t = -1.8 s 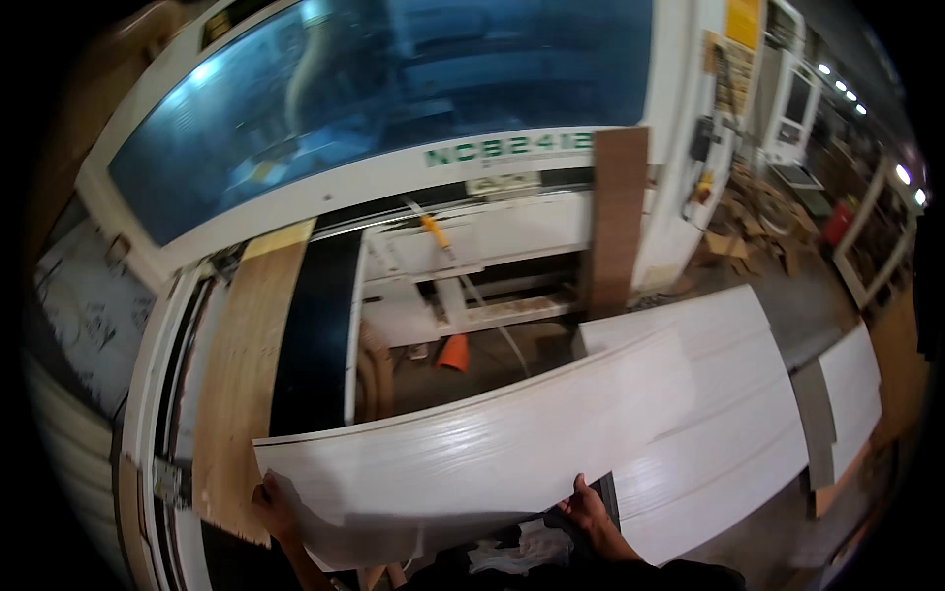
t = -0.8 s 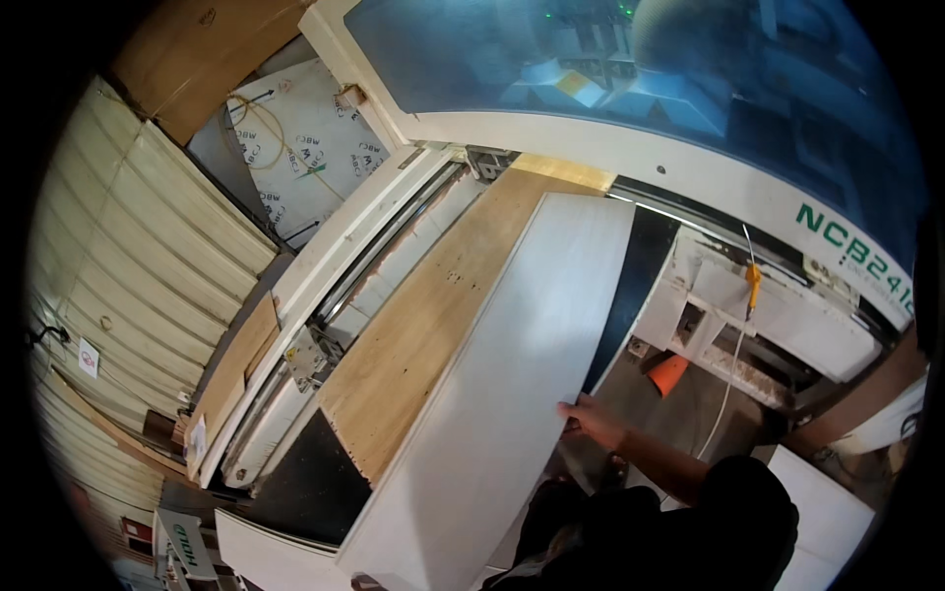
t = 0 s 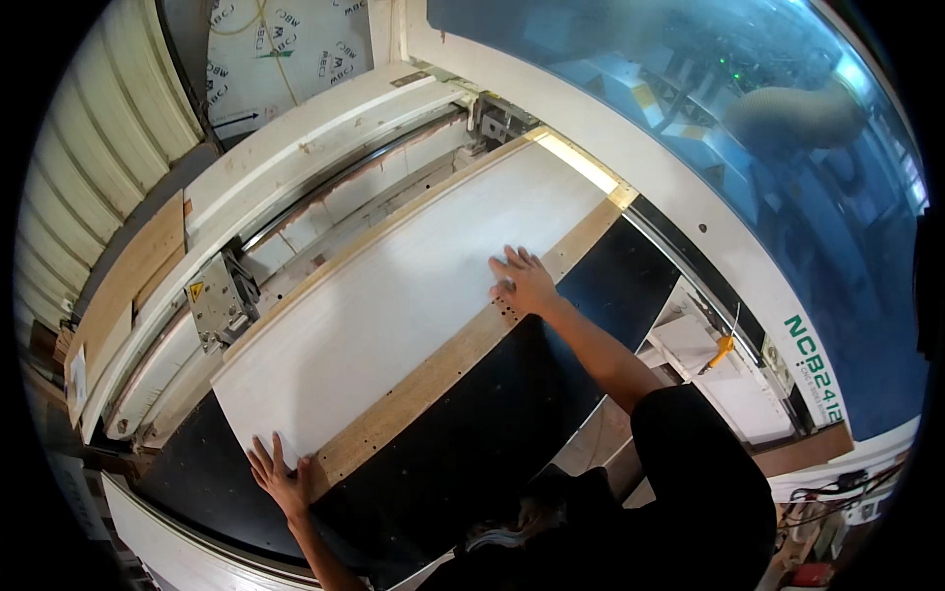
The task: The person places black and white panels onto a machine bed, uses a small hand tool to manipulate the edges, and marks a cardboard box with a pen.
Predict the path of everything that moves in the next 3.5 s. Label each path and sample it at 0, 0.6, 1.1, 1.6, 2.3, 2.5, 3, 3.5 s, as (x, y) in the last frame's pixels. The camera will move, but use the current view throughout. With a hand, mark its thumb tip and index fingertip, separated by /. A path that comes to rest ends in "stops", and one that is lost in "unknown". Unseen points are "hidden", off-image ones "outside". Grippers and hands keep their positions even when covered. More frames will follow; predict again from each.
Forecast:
long white wood-grain panel: (406, 295) (405, 279) (419, 270) (411, 271) (404, 281) stops
left hand: (305, 460)/(273, 437) (320, 429)/(285, 410) (334, 485)/(285, 482) (345, 482)/(289, 476) (316, 429)/(277, 436) (315, 433)/(278, 439) (316, 431)/(280, 435) (313, 425)/(278, 430)
right hand: (492, 291)/(494, 259) (501, 256)/(499, 227) (578, 232)/(590, 215) (590, 213)/(605, 206) (539, 238)/(559, 217) (537, 240)/(558, 218) (540, 236)/(558, 216) (537, 262)/(547, 237)

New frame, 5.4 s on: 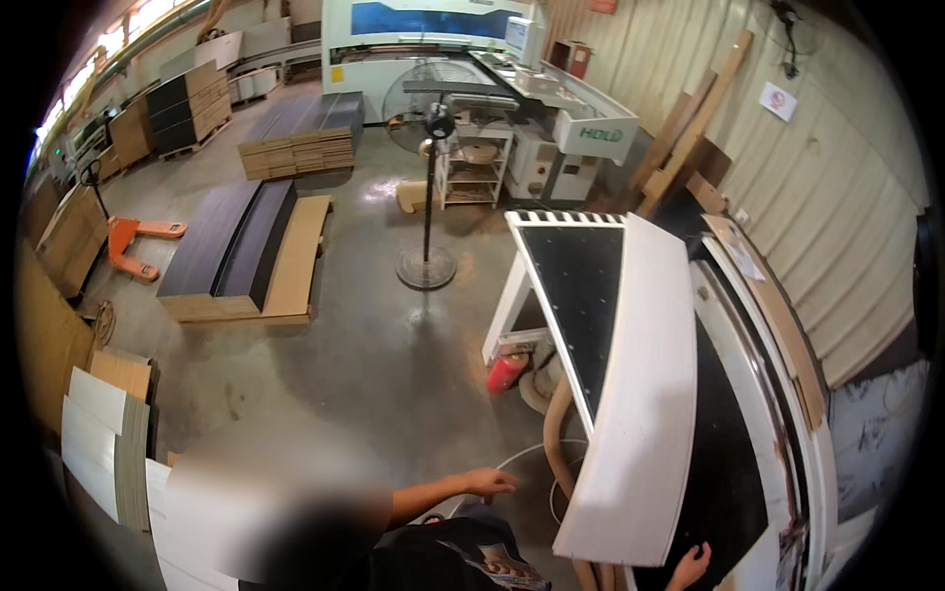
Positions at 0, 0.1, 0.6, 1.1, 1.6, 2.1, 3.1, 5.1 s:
left hand: (512, 490)/(516, 485) (434, 463)/(427, 461) (332, 399)/(337, 405) (329, 351)/(330, 360) (317, 219)/(317, 224) (314, 238)/(316, 245) (308, 184)/(310, 188) (319, 34)/(318, 35)
right hand: (697, 548)/(708, 543) (662, 473)/(673, 461) (369, 288)/(361, 285) (446, 286)/(448, 290) (376, 210)/(376, 214) (379, 195)/(379, 197) (355, 162)/(355, 165) (331, 131)/(332, 134)

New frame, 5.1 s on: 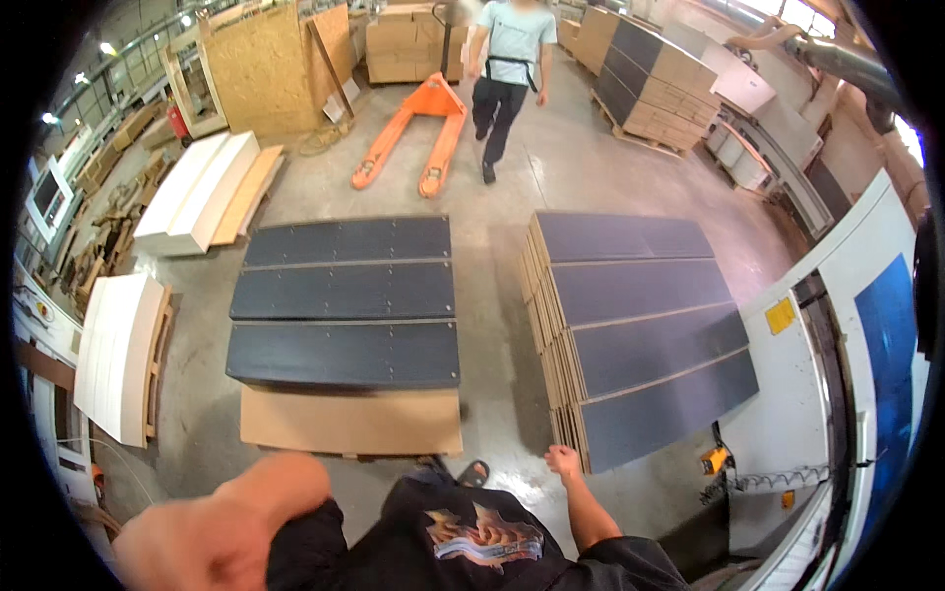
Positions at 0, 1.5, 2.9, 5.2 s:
right hand: (551, 447)/(549, 449) (530, 381)/(532, 385) (533, 439)/(533, 443) outside

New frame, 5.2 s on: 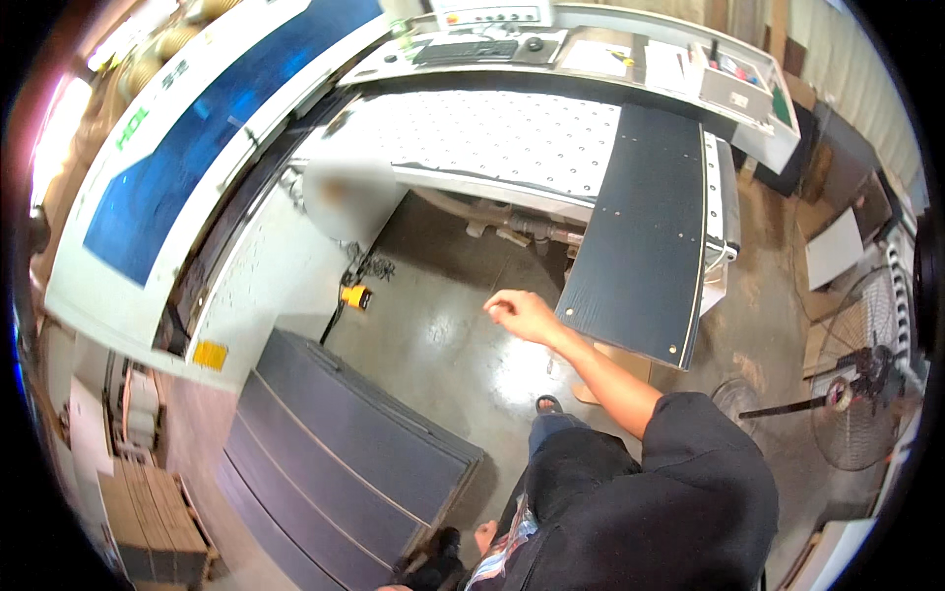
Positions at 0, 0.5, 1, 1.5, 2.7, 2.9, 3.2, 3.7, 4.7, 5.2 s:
black pen: hidden hidden hidden hidden hidden (737, 60) (640, 57) (645, 102) (589, 210) (597, 210)
small black gadget: hidden hidden (503, 129) (502, 142) (589, 64) (592, 65) (589, 66) (593, 68) (594, 136) (593, 192)
left hand: (499, 523)/(495, 527) (450, 335)/(444, 339) (511, 131)/(509, 132) (508, 137)/(510, 142) (596, 68)/(593, 62) (597, 70)/(594, 64) (595, 70)/(591, 64) (599, 72)/(594, 65) (607, 170)/(606, 175) (593, 192)/(598, 198)
right hand: (494, 311)/(491, 308) (571, 245)/(570, 244) (587, 219)/(587, 221) (714, 69)/(716, 77) (748, 75)/(755, 83) (742, 53)/(738, 53) (632, 56)/(626, 63) (634, 95)/(628, 106) (582, 208)/(564, 205) (591, 208)/(572, 208)

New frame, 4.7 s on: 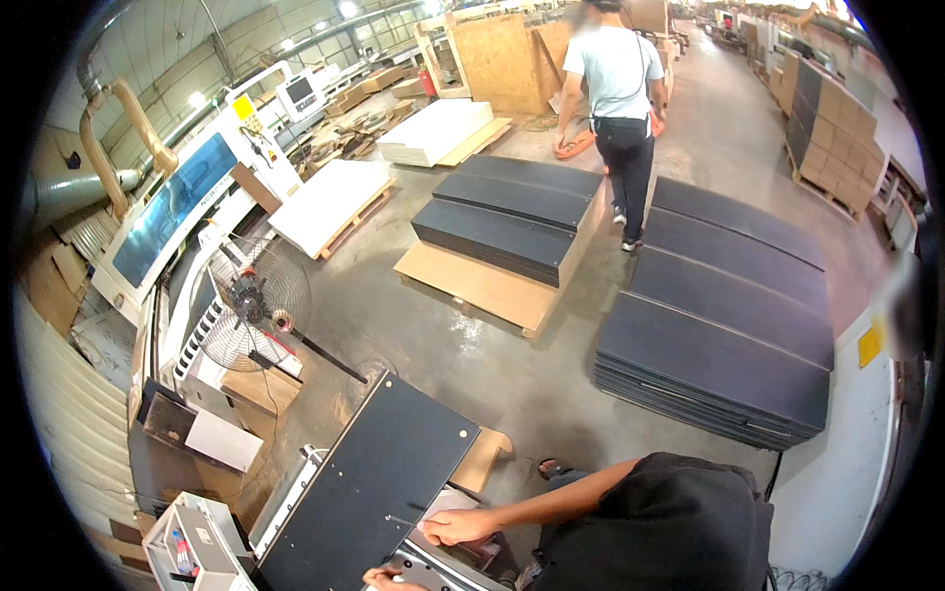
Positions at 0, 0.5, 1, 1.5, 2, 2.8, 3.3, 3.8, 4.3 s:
black pen: (411, 523) (400, 513) (362, 470) (358, 508) (512, 273) (507, 376) (541, 312) (537, 321) (531, 324)
small black gadget: outside (401, 545) (397, 546) (412, 576) (413, 561) (496, 407) (508, 397) (516, 390) (522, 384)
left hand: (377, 569)/(383, 569) (399, 541)/(399, 539) (396, 540)/(392, 537) (401, 572)/(405, 569) (402, 562)/(402, 557) (475, 394)/(494, 399) (514, 346)/(522, 354) (517, 373)/(529, 378) (515, 372)/(519, 376)
right hand: (416, 526)/(437, 544) (405, 516)/(427, 530) (368, 480)/(384, 497) (350, 519)/(343, 517) (512, 253)/(505, 286) (506, 383)/(518, 394) (535, 312)/(545, 330) (533, 320)/(544, 336) (527, 324)/(537, 340)

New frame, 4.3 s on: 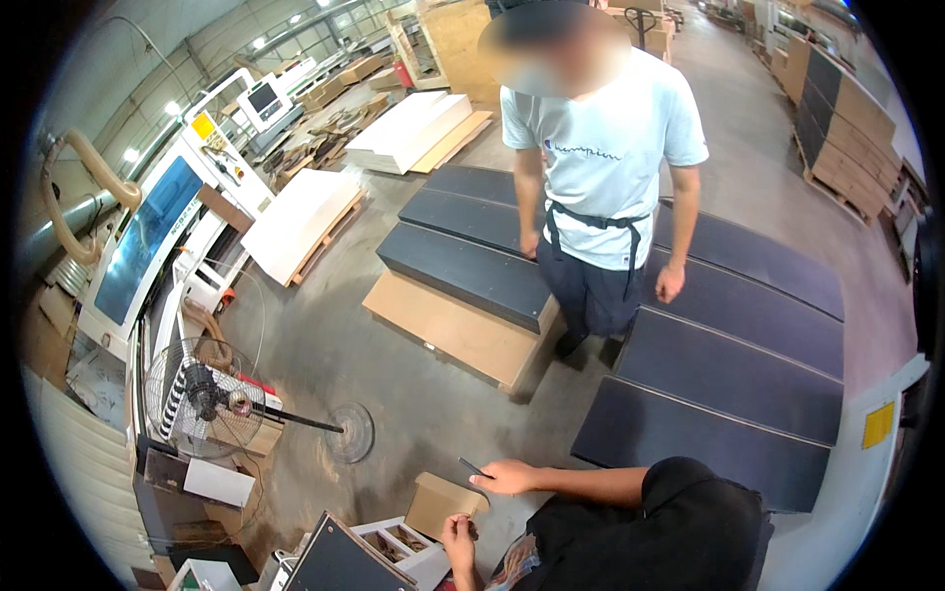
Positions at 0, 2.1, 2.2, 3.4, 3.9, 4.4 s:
black pen: (478, 471) (482, 459) (482, 460) (432, 513) (424, 520) (394, 567)
small black gadget: (470, 529) (460, 525) (459, 525) (450, 545) (408, 575) outside
left hand: (461, 516)/(467, 518) (474, 515)/(468, 517) (474, 515)/(468, 517) (458, 533)/(457, 535) (418, 567)/(416, 568) outside
right hand: (471, 480)/(487, 486) (475, 468)/(494, 468) (476, 470)/(495, 471) (431, 523)/(442, 531) (424, 523)/(428, 531) (388, 564)/(401, 575)

